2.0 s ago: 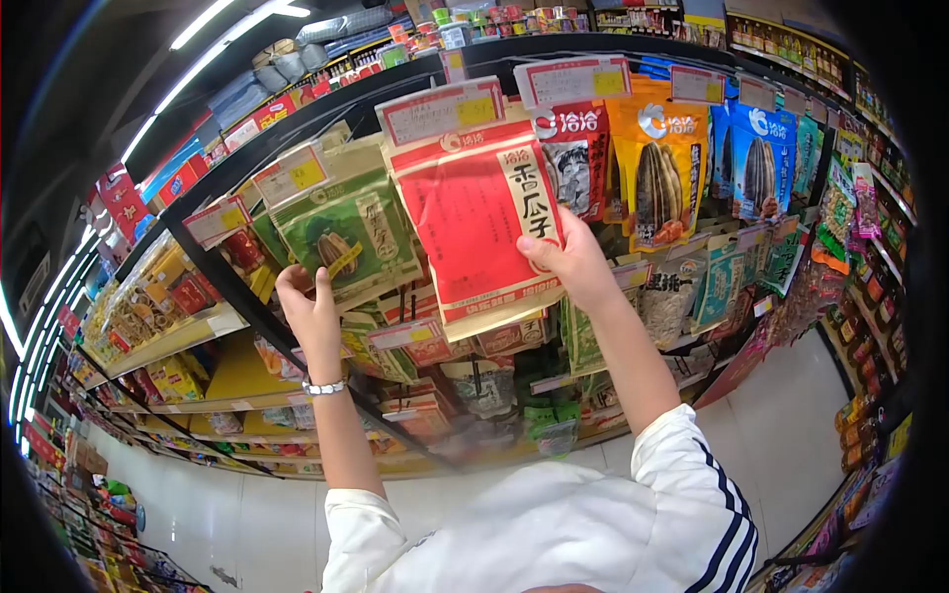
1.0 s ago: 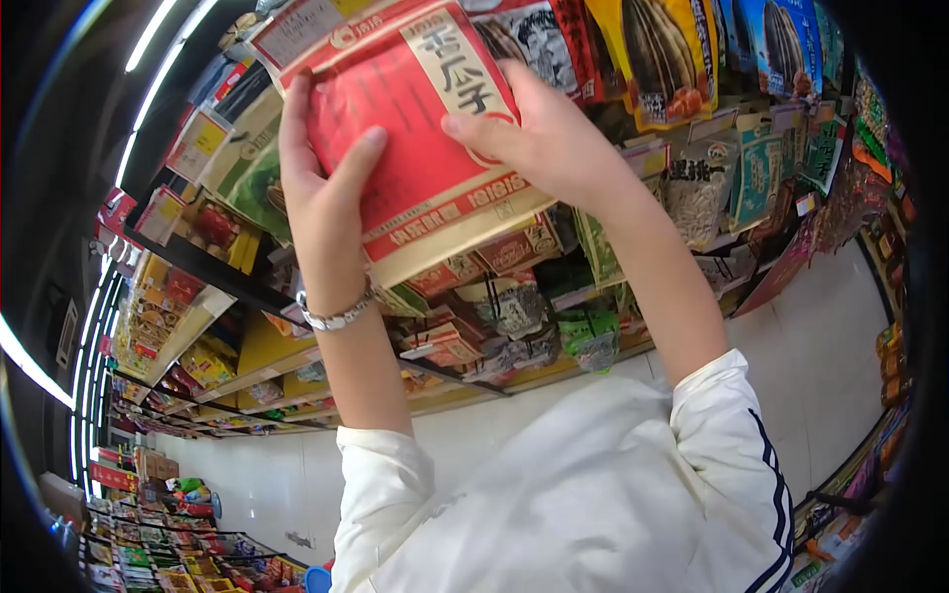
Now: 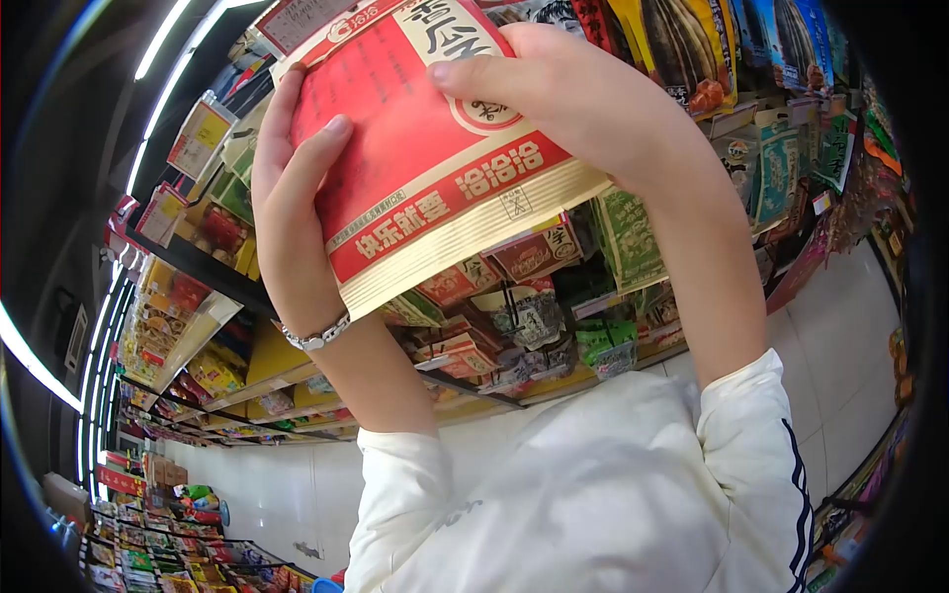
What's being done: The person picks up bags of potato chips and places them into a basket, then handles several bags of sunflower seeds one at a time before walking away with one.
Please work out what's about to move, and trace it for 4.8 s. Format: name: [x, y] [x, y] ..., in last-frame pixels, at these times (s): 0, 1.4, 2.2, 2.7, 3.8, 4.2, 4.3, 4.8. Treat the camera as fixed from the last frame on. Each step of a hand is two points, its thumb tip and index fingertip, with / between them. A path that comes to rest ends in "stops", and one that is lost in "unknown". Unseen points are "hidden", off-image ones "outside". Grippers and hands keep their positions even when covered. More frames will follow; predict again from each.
large red and beige sunflower seed bag: [423, 136] [412, 87] [427, 95] stops
red cartoon-face sunflower seed bag: [552, 15] [552, 15] [573, 21] [610, 16] outside stops
orange sunflower seed bag: [675, 42] [675, 42] [675, 42] [675, 42] [675, 42] [655, 38] [659, 44] [743, 103]
left hand: [339, 116]/[309, 67] [404, 125]/[338, 76] [522, 155]/[412, 91] [508, 186]/[432, 131] [518, 424]/[511, 413] [557, 401]/[550, 389] [591, 380]/[586, 369] [824, 253]/[736, 191]
right hand: [443, 85]/[445, 98] [588, 76]/[628, 28] [644, 65]/[628, 46] [727, 45]/[684, 27] [662, 80]/[693, 61] [711, 74]/[730, 39] [742, 68]/[736, 39] [858, 146]/[809, 95]

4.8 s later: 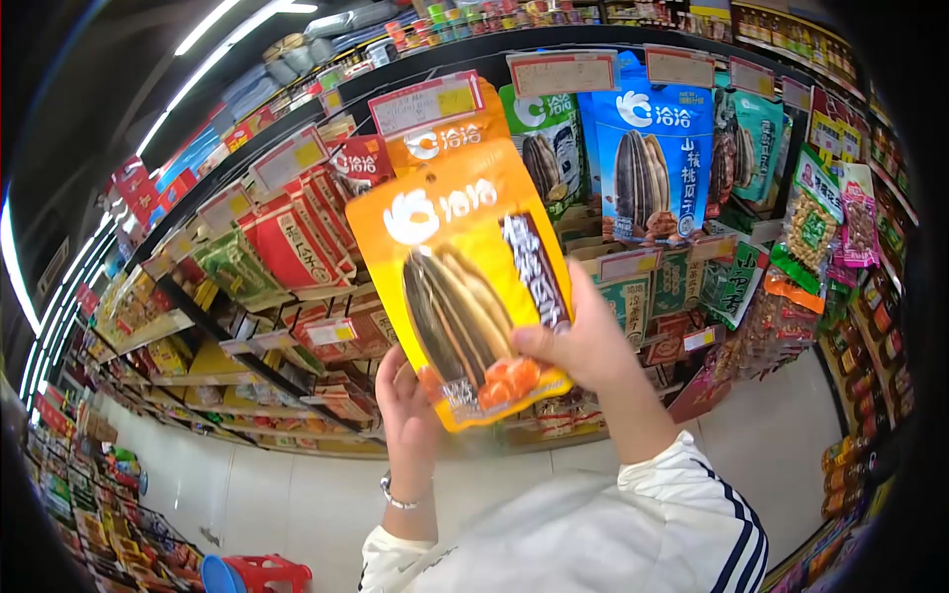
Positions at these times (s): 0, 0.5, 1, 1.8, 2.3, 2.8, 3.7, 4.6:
orange sunflower seed bag: [467, 282] [484, 264] [449, 208] [430, 184] [445, 184] [445, 186] [438, 193] [438, 193]
green cartoon-face sunflower seed bag: [546, 145] [546, 145] [546, 145] [546, 150] [547, 145] [583, 163] [578, 171] [569, 177]
left hand: [432, 411]/[404, 353] [482, 320]/[451, 290] [448, 248]/[428, 227] [424, 220]/[400, 209] [439, 222]/[417, 221] [445, 231]/[438, 229] [585, 218]/[555, 196] [569, 214]/[552, 197]
right hand: [509, 339]/[531, 275] [508, 317]/[540, 261] [469, 242]/[502, 209] [547, 171]/[600, 128] [545, 173]/[594, 126] [606, 182]/[622, 132] [627, 196]/[622, 146] [635, 250]/[625, 201]

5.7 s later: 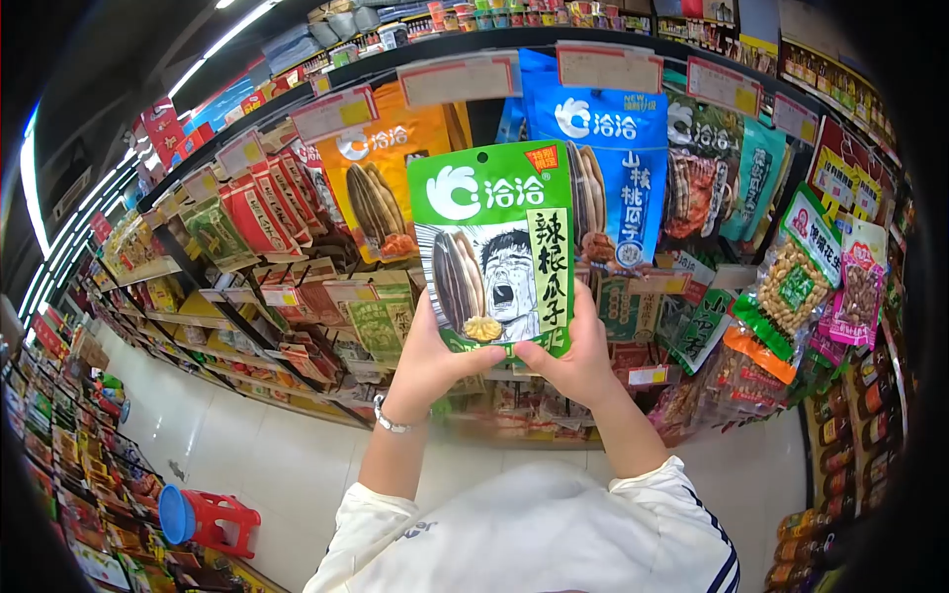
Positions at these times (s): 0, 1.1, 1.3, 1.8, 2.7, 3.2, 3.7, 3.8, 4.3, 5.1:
green cartoon-face sunflower seed bag: [494, 252] [523, 271] [523, 273] [529, 277] [513, 271] [472, 214] [451, 197] [445, 192] [454, 173] [462, 155]
left hand: [506, 349]/[463, 271] [527, 380]/[491, 291] [525, 381]/[491, 292] [530, 384]/[494, 293] [503, 373]/[483, 299] [484, 298]/[452, 239] [447, 261]/[423, 213] [444, 258]/[423, 210] [451, 253]/[435, 198] [473, 210]/[446, 184]
right hand: [517, 345]/[552, 272] [555, 373]/[588, 263] [552, 371]/[596, 261] [556, 370]/[608, 265] [578, 352]/[585, 266] [507, 287]/[559, 213] [467, 275]/[540, 200] [458, 278]/[538, 201] [474, 237]/[554, 186] [606, 252]/[648, 226]

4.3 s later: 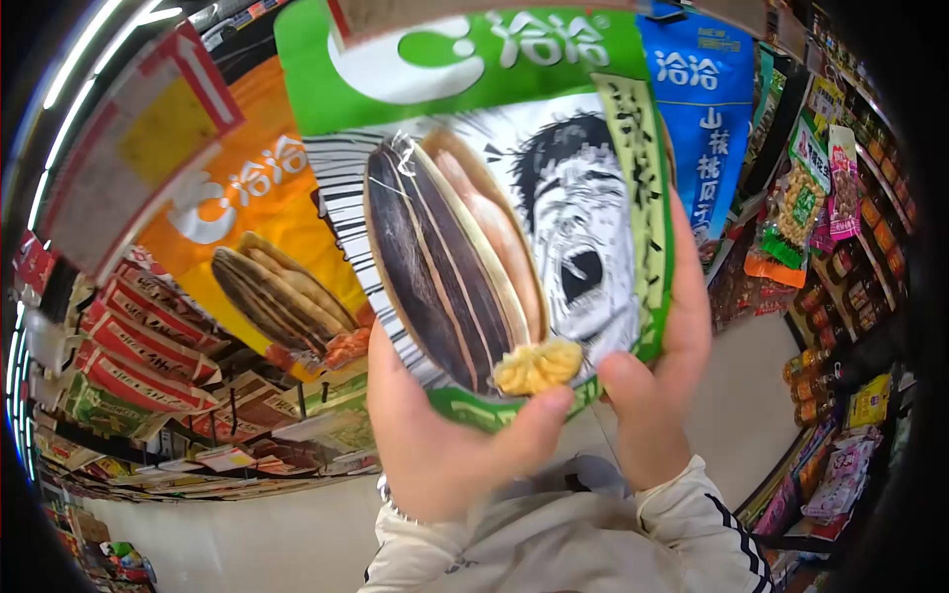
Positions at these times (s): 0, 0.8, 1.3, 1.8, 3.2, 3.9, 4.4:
green cartoon-face sunflower seed bag: [486, 208] [433, 152] [461, 136] stops
blue sunflower seed bag: [697, 133] [697, 133] [702, 161] [776, 207] [690, 153] [604, 130] [598, 138]
dark green and red sunflower seed bag: [751, 110] [751, 110] [751, 110] [751, 110] [751, 110] [724, 108] [803, 151]
left hand: [557, 394]/[418, 260] [480, 249]/[405, 214] [544, 293]/[430, 249] [774, 315]/[680, 215] [714, 246]/[609, 168] [627, 217]/[555, 183] [808, 222]/[742, 162]
right hand: [603, 352]/[653, 185] [695, 253]/[748, 214] [729, 223]/[712, 197] [798, 253]/[758, 226] [733, 217]/[701, 197] [727, 155]/[734, 118] [805, 179]/[779, 156]

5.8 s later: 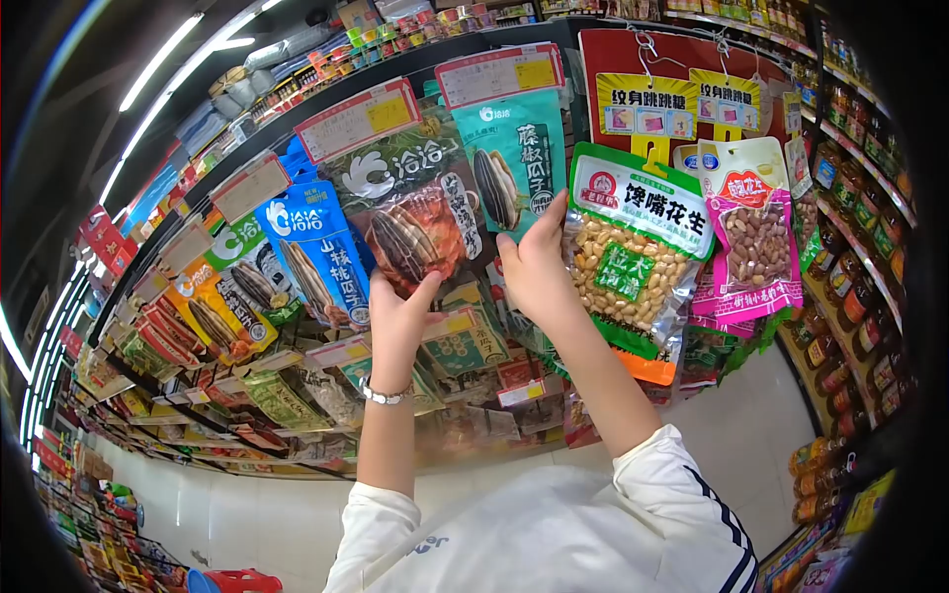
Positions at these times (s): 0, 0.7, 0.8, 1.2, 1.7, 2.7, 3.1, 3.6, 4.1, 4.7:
dark green and red sunflower seed bag: [412, 208] [399, 222] [399, 222] [399, 222] [399, 222] [399, 222] [399, 222] hidden hidden hidden
teal sunflower seed bag: [513, 163] [490, 164] [494, 164] [519, 192] [550, 200] [491, 165] [491, 165] [491, 165] hidden hidden
left hand: [438, 274]/[407, 257] [422, 367]/[384, 292] [412, 370]/[370, 294] [400, 320]/[371, 266] [404, 322]/[373, 272] [382, 513]/[380, 508] [360, 514]/[360, 507] [277, 575]/[278, 573] [257, 538]/[262, 538] [223, 485]/[228, 484]
right hand: [500, 238]/[561, 195] [483, 223]/[539, 174] [494, 218]/[541, 177] [555, 214]/[574, 181] [619, 215]/[620, 184] [472, 490]/[462, 494] [417, 523]/[410, 527] [309, 550]/[304, 551] [232, 448]/[227, 435] [208, 405]/[216, 390]

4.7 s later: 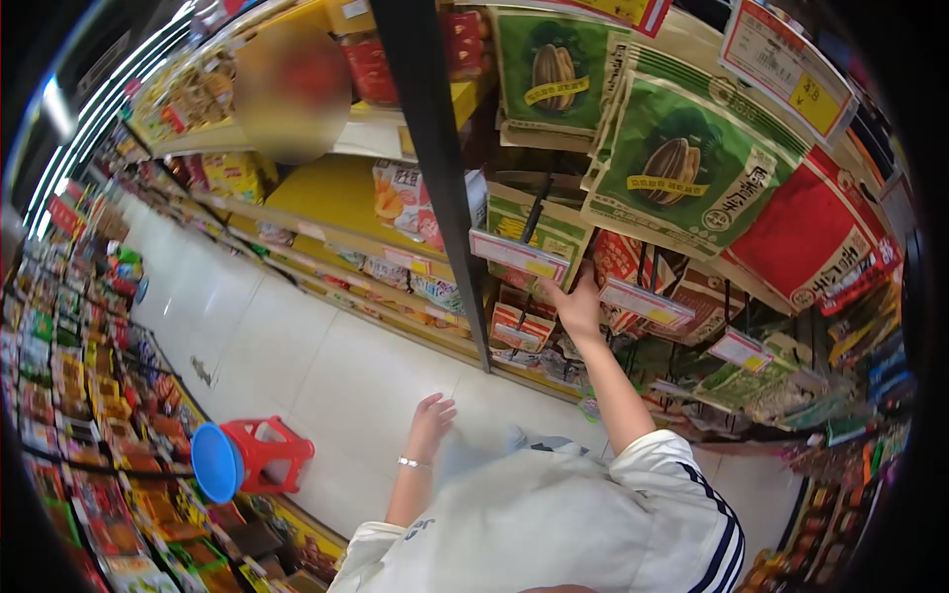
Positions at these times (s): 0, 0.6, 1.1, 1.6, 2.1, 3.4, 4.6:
green seed bag with yellow lettering: [531, 242] [518, 298] [515, 299] [519, 291] [510, 273] stops
small red and beige seed bag: [635, 282] [635, 282] [635, 282] [629, 272] [618, 336] [629, 291] [629, 291]
brown and beige seed bag: [700, 308] [700, 308] [700, 308] [700, 308] [700, 308] [679, 336] [686, 303]
left hand: [439, 405]/[437, 397] [481, 333]/[488, 307] [483, 334]/[488, 315] [494, 328]/[497, 312] [491, 320]/[458, 304] [581, 359]/[558, 323] [640, 360]/[616, 327]
right hand: [546, 282]/[572, 261] [532, 333]/[548, 313] [563, 342]/[579, 324] [614, 307]/[637, 291] [631, 356]/[648, 333] [686, 374]/[701, 354] [740, 393]/[764, 392]

